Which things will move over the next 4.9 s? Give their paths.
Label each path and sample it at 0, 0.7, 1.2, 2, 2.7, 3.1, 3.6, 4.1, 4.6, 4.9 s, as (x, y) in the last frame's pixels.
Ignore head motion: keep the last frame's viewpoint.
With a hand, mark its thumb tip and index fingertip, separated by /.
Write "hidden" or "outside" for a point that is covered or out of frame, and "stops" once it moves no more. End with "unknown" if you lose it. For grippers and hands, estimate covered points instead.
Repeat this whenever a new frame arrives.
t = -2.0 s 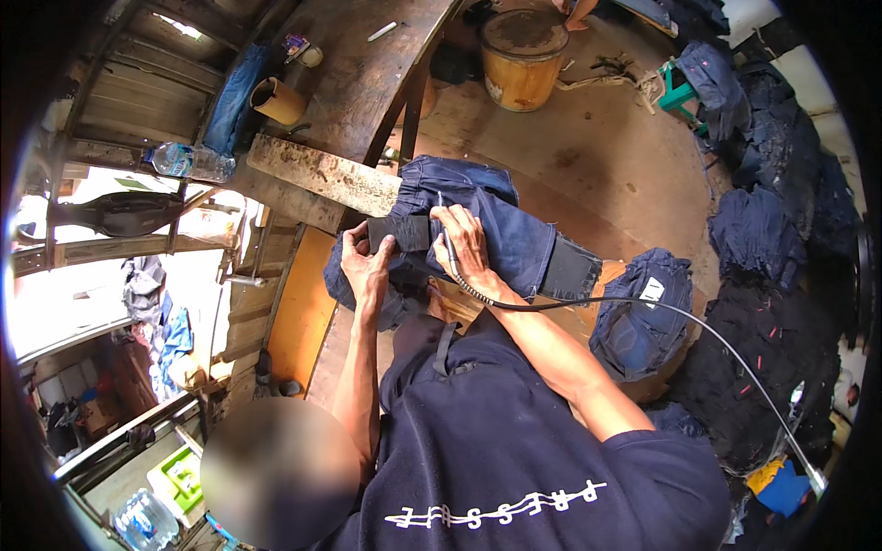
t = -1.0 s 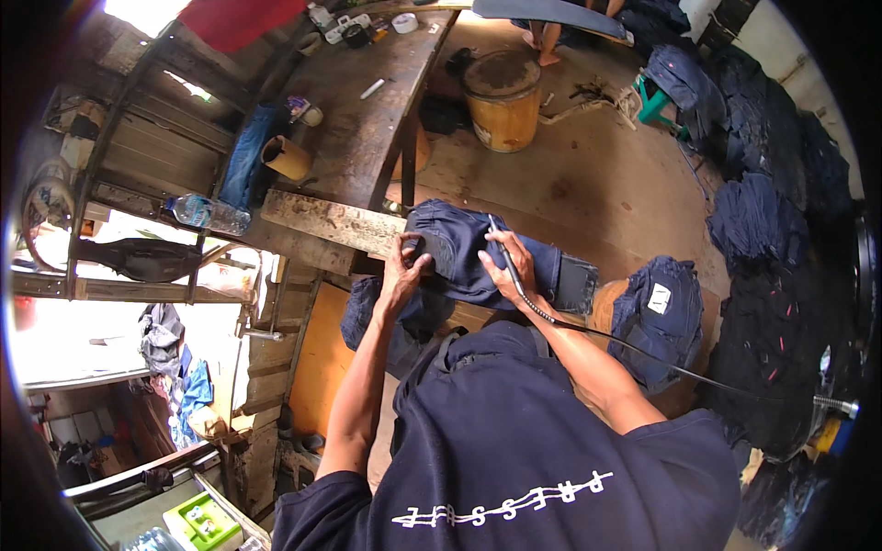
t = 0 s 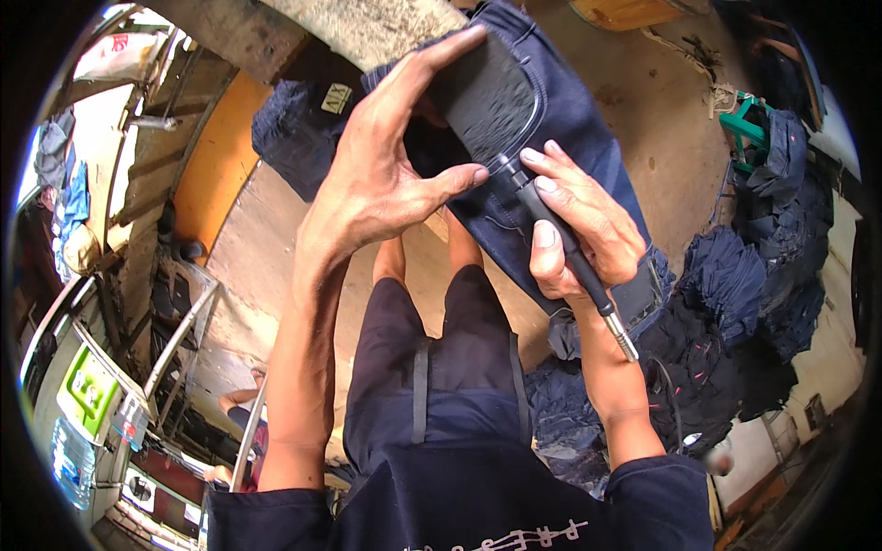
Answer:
black rotary grinder handpiece with flexible shaft: (562, 241) (551, 234) (549, 233) (572, 214) (596, 194) (587, 189) (590, 186) (590, 187) (644, 258) (627, 276)
small black rubber pad: (485, 96) (486, 106) (488, 112) (486, 108) (487, 106) (481, 98) (482, 97) (482, 100) (342, 15) outside
dark denim shorts with white logo: (551, 152) (548, 160) (544, 162) (539, 177) (536, 179) (534, 177) (536, 178) (537, 180) (530, 158) (530, 158)
left hand: (491, 178)/(476, 41) (483, 177)/(474, 39) (482, 178)/(471, 41) (492, 178)/(483, 50) (502, 176)/(489, 52) (502, 167)/(487, 48) (503, 166)/(491, 48) (503, 168)/(489, 52) (301, 29)/outside unknown
right hand: (542, 212)/(543, 180) (542, 213)/(535, 174) (540, 215)/(533, 176) (557, 196)/(550, 158) (585, 179)/(577, 133) (572, 174)/(568, 135) (582, 172)/(572, 127) (581, 176)/(572, 130) (645, 256)/(658, 207) (631, 244)/(640, 208)

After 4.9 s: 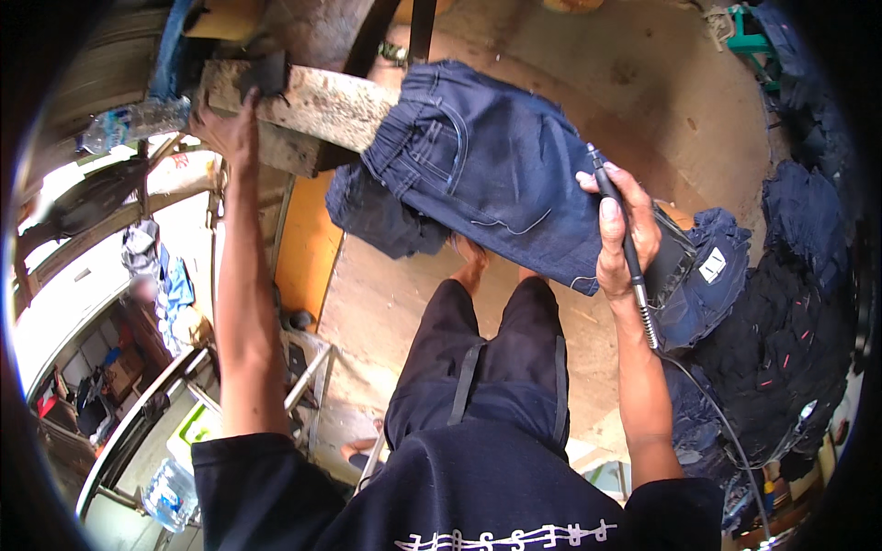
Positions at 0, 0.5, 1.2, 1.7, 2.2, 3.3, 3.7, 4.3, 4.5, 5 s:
black rotary grinder handpiece with flexible shaft: (620, 231) (579, 272) (588, 236) (584, 269) (591, 271) (593, 268) (610, 242) (596, 260) (601, 256) (611, 244)
dark denim shorts with white logo: (496, 165) (478, 156) (450, 161) (465, 181) (467, 192) (469, 185) (475, 172) (481, 177) stops
left hand: (257, 86)/(201, 94) (457, 205)/(457, 208) (524, 235)/(515, 230) (523, 238)/(522, 251) (523, 234)/(524, 246) (518, 245)/(511, 269) (511, 222)/(505, 208) (520, 225)/(509, 203) (521, 227)/(507, 202) (518, 226)/(500, 201)
right hand: (608, 201)/(609, 167) (545, 236)/(549, 213) (565, 216)/(560, 192) (566, 253)/(557, 235) (571, 251)/(559, 233) (572, 250)/(562, 232) (593, 227)/(582, 204) (576, 247)/(563, 227) (581, 242)/(568, 222) (592, 225)/(581, 201)

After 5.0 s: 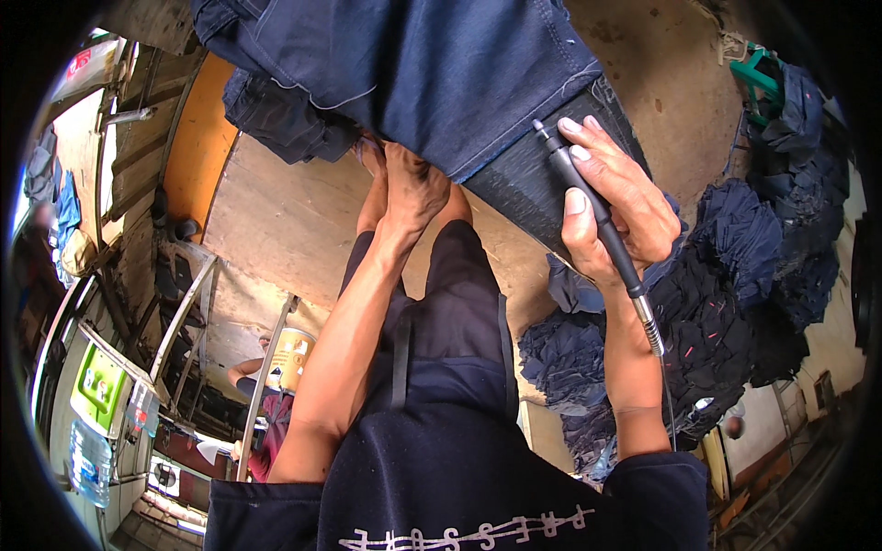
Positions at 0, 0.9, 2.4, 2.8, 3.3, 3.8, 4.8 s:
black rotary grinder handpiece with flexible shaft: (601, 220) (606, 215) (649, 225) (493, 181) (674, 178) (570, 154) (536, 142)
dark denim shorts with white logo: (420, 76) (425, 76) (411, 23) outside (482, 91) (478, 51) (443, 38)
left hand: (448, 148)/(434, 112) (451, 148)/(432, 110) (443, 183)/(425, 128) (323, 49)/(316, 78) (602, 61)/(609, 6) (409, 73)/(397, 16) (430, 89)/outside
right hand: (578, 183)/(576, 147) (588, 179)/(583, 138) (663, 179)/(661, 141) (463, 159)/(464, 139) (658, 138)/(670, 132) (533, 101)/(558, 52) (501, 112)/(490, 70)

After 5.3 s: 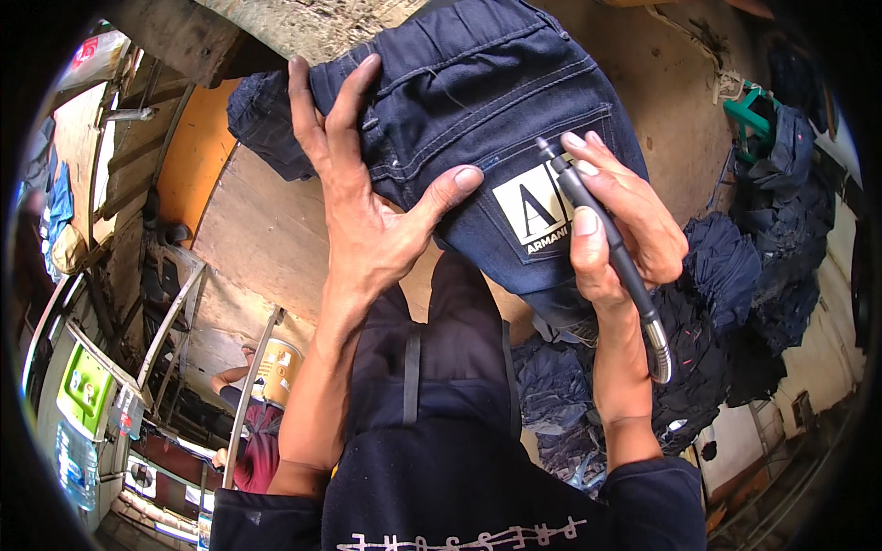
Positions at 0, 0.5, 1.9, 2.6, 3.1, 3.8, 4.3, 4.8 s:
black rotary grinder handpiece with flexible shaft: (606, 234) (584, 234) (618, 213) (667, 305) (662, 332) (574, 319) (579, 258) (565, 268)
dark denim shorts with white logo: (489, 145) (496, 145) (496, 138) (519, 183) (608, 287) (552, 196) (502, 174) (514, 177)
left hand: (477, 182)/(374, 58) (475, 180)/(361, 51) (487, 166)/(355, 55) (356, 125)/(313, 56) (565, 245)/(554, 244) (487, 174)/(475, 92) (466, 205)/(468, 97) (455, 206)/(534, 96)
right hand: (588, 204)/(586, 157) (567, 207)/(566, 163) (600, 188)/(603, 145) (649, 247)/(673, 239) (685, 299)/(690, 296) (532, 284)/(547, 273) (551, 225)/(552, 187) (540, 237)/(530, 204)

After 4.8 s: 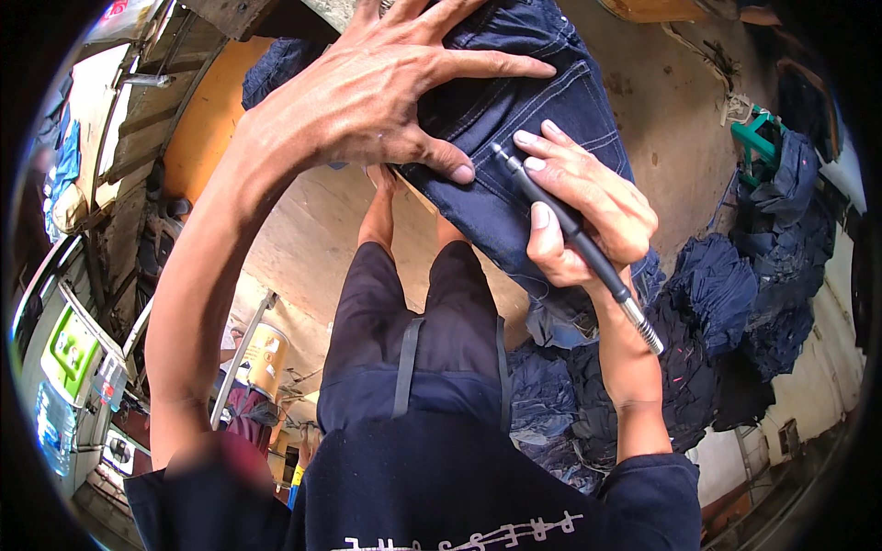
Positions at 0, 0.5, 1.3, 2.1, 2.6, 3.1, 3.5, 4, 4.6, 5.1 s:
black rotary grinder handpiece with flexible shaft: (571, 234) (561, 236) (600, 202) (596, 198) (616, 176) (616, 167) (614, 175) (652, 315) (608, 389) (537, 404)
dark denim shorts with white logo: (524, 145) (520, 147) (510, 150) (511, 151) (509, 140) (527, 152) (540, 162) (557, 174) (593, 333) (450, 274)
left hand: (465, 170)/(548, 72) (459, 167)/(543, 63) (450, 156)/(541, 55) (459, 158)/(545, 54) (467, 165)/(545, 57) unknown
right hand: (546, 203)/(538, 168) (534, 202)/(524, 173) (580, 172)/(568, 132) (574, 167)/(566, 128) (595, 146)/(589, 107) (595, 138)/(591, 95) (591, 143)/(584, 102) (660, 253)/(675, 243) (636, 366)/(643, 368) (545, 383)/(553, 380)

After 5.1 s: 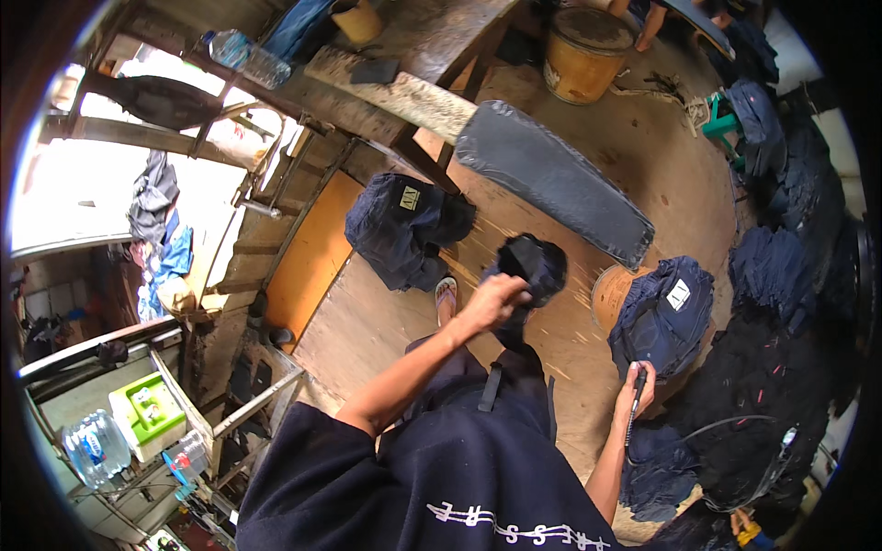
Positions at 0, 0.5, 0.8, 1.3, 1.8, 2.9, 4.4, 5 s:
black rotary grinder handpiece with flexible shaft: (638, 390) (580, 397) (606, 396) (636, 303) (722, 311) (650, 276) (554, 221) (610, 189)
dark denim shorts with white logo: (664, 314) (664, 314) (664, 314) (661, 313) (681, 265) (615, 223) (543, 197) (541, 191)
left hand: (523, 295)/(521, 286) (386, 298)/(379, 284) (394, 325)/(397, 318) (514, 307)/(515, 287) (712, 245)/(697, 212) (620, 229)/(648, 227) (490, 115)/(520, 96) (527, 177)/(533, 147)
right hand: (636, 365)/(642, 362) (574, 371)/(582, 367) (608, 370)/(614, 372) (636, 291)/(656, 291) (713, 279)/(735, 284) (622, 254)/(660, 257) (544, 205)/(561, 200) (587, 172)/(608, 169)

